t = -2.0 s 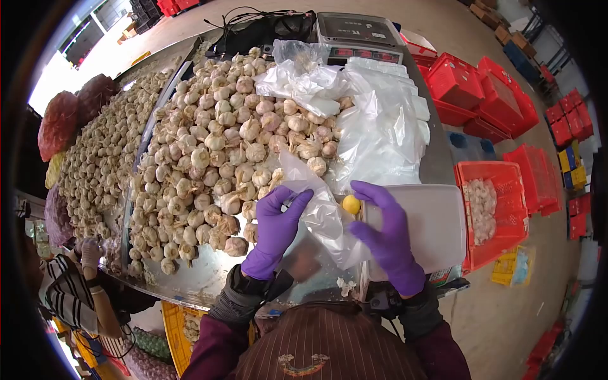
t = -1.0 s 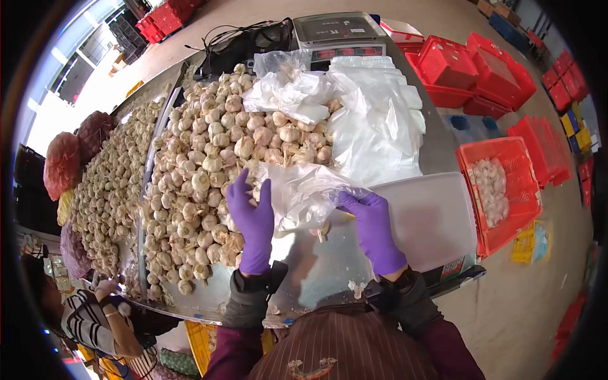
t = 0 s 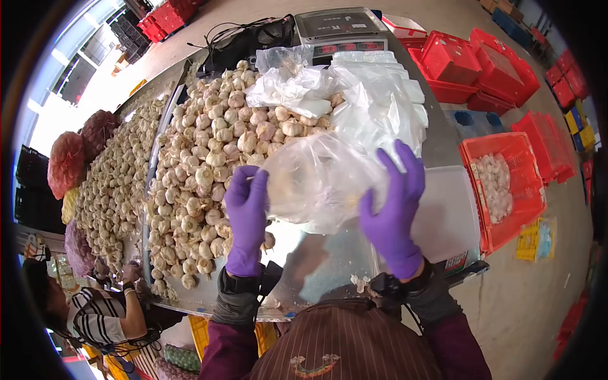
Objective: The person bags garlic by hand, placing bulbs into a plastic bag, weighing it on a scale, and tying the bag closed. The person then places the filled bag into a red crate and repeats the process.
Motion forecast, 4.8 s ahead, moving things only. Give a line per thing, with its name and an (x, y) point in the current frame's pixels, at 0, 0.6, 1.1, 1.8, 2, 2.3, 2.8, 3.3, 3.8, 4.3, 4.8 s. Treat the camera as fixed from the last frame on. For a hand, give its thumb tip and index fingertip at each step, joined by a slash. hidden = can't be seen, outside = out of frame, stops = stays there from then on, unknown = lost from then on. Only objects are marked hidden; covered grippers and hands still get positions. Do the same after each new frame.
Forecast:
clear plastic bag: (321, 180) (204, 183) (280, 282) (258, 208) (341, 182) (422, 207) (433, 209) (437, 199) (444, 209) (471, 205) (461, 194)
left hand: (262, 174)/(261, 175) (185, 253)/(173, 240) (241, 300)/(240, 290) (182, 213)/(194, 202) (241, 196)/(263, 179) (387, 202)/(382, 196) (460, 208)/(468, 187) (227, 285)/(220, 275) (411, 220)/(407, 198) (473, 218)/(473, 180) (411, 216)/(417, 202)
right hand: (364, 181)/(385, 153) (239, 172)/(234, 166) (292, 274)/(284, 263) (292, 155)/(287, 155) (422, 123)/(411, 121) (493, 176)/(486, 173) (494, 187)/(488, 183) (526, 227)/(523, 217) (516, 220)/(513, 228) (537, 202)/(530, 201) (552, 177)/(534, 155)

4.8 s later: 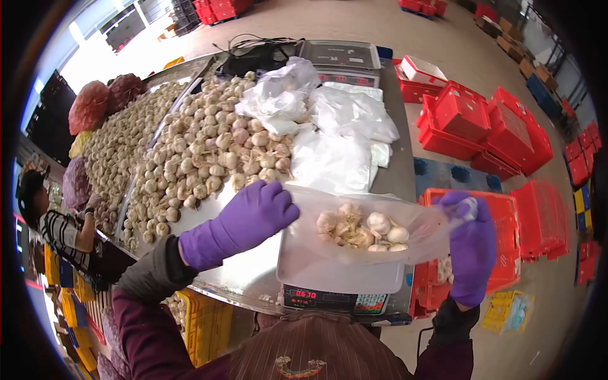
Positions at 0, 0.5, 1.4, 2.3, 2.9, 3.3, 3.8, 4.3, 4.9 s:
clear plastic bag: (366, 228) (353, 221) (375, 236) (343, 251) (340, 242) (421, 273) (437, 231) hidden hidden
clear plastic bag: hidden hidden hidden hidden hidden hidden hidden (338, 176) (286, 212)
left hand: (275, 221)/(284, 211) (346, 271)/(355, 256) (389, 257)/(382, 230) (361, 213)/(365, 218) (355, 241)/(365, 230) (439, 275)/(442, 235) (371, 189)/(366, 184) (333, 170)/(333, 167) (223, 168)/(229, 161)
right hand: (462, 226)/(448, 198) (361, 232)/(356, 238) (345, 238)/(349, 228) (367, 236)/(372, 225) (359, 237)/(365, 225) (455, 286)/(457, 268) (444, 228)/(458, 223) (412, 148)/(413, 138) (284, 192)/(270, 187)

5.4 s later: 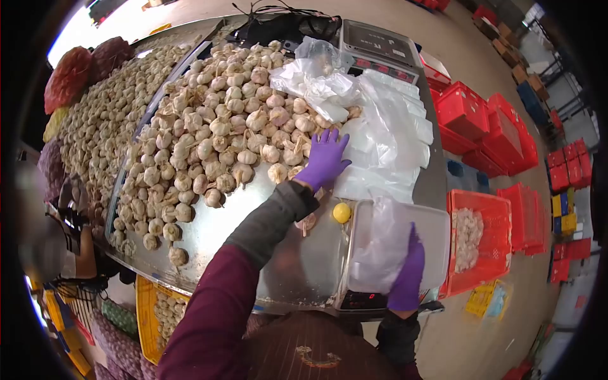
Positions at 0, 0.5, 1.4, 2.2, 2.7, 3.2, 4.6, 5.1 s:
clear plastic bag: (382, 245) (401, 216) (415, 217) (355, 262) (359, 201) (256, 273) (416, 244) (427, 252)
garlic bulb: hidden (305, 192) (302, 190) (291, 178) (291, 178) (291, 178) hidden hidden
left hand: (345, 160)/(344, 143) (312, 223)/(324, 208) (321, 198)/(314, 178) (349, 232)/(347, 221) (351, 188)/(347, 139) (204, 272)/(201, 253) (370, 229)/(370, 222) (418, 248)/(433, 229)
right hand: (409, 232)/(397, 224) (437, 209)/(430, 202) (433, 226)/(433, 216) (385, 227)/(382, 208) (385, 210)/(396, 197) (315, 250)/(307, 249) (459, 235)/(457, 227) (452, 227)/(449, 219)

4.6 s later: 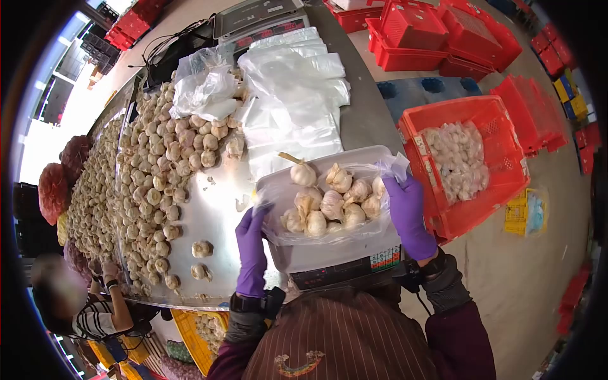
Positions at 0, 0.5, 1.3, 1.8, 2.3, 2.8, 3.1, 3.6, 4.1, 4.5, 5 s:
clear plastic bag: (331, 204) (347, 210) (331, 208) (340, 255) (370, 221) (395, 211) (346, 227) (323, 233) (334, 210) (390, 211) (372, 214)
left hand: (255, 211)/(259, 202) (340, 208)/(354, 176) (247, 221)/(237, 219) (238, 251)/(251, 256) (294, 199)/(302, 183) (387, 239)/(387, 186) (225, 202)/(229, 193) (330, 232)/(326, 196) (277, 182)/(276, 186) (380, 235)/(373, 209) (344, 187)/(355, 186)
right hand: (384, 174)/(381, 163) (372, 167)/(369, 156) (425, 168)/(423, 148) (484, 174)/(485, 165) (467, 181)/(451, 185) (444, 184)/(444, 159) (427, 243)/(419, 162) (352, 225)/(343, 212) (398, 228)/(398, 226) (333, 217)/(329, 208) (354, 213)/(353, 207)

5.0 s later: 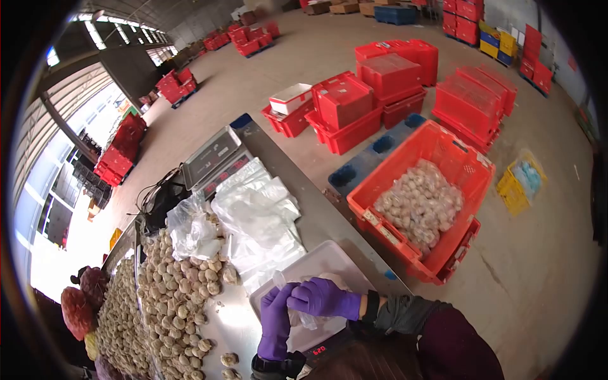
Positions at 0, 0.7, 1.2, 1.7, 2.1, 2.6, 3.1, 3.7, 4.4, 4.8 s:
clear plastic bag: (313, 296) (308, 308) (402, 184) (397, 202) hidden hidden hidden hidden hidden hidden
clear plastic bag: hidden hidden hidden hidden hidden hidden (259, 251) (220, 279) (279, 302) (224, 299)
left hand: (285, 286)/(294, 283) (282, 337)/(276, 284) (391, 177)/(385, 169) (385, 203)/(392, 202) (367, 212)/(366, 202) (237, 247)/(232, 232) (160, 246)/(161, 244) (212, 282)/(212, 283) (171, 363)/(164, 369) outside/(182, 375)
right hand: (298, 300)/(293, 297) (327, 291)/(318, 290) (407, 207)/(401, 206) (404, 202)/(398, 193) (373, 216)/(371, 200) (330, 178)/(330, 168) (257, 251)/(268, 240) (230, 286)/(231, 281) (281, 284)/(288, 272) (231, 294)/(234, 287)

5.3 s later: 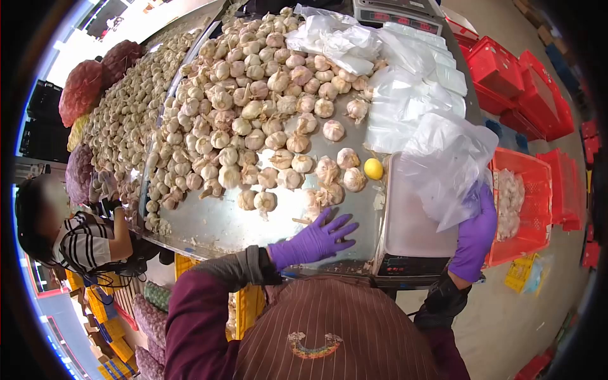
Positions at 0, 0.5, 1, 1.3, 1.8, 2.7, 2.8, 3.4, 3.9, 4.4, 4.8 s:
clear plastic bag: (447, 166) (483, 138) (379, 153) (377, 207) (383, 163) (330, 185) (367, 161) (294, 236) (279, 130) (470, 190) (492, 202)
left hand: (336, 250)/(357, 228) (312, 207)/(324, 170) (328, 146)/(334, 148) (316, 173)/(313, 161) (217, 174)/(204, 158) (277, 166)/(268, 131) (290, 145)/(284, 115) (267, 239)/(267, 225) (221, 139)/(229, 131) (412, 158)/(422, 161) (385, 118)/(377, 96)
right hand: (483, 192)/(478, 180) (456, 155)/(459, 143) (404, 166)/(411, 159) (401, 171)/(400, 157) (388, 185)/(385, 177) (390, 138)/(399, 115) (423, 161)/(435, 140) (334, 217)/(332, 208) (336, 92)/(330, 96) (524, 162)/(514, 158) (524, 182)/(518, 179)

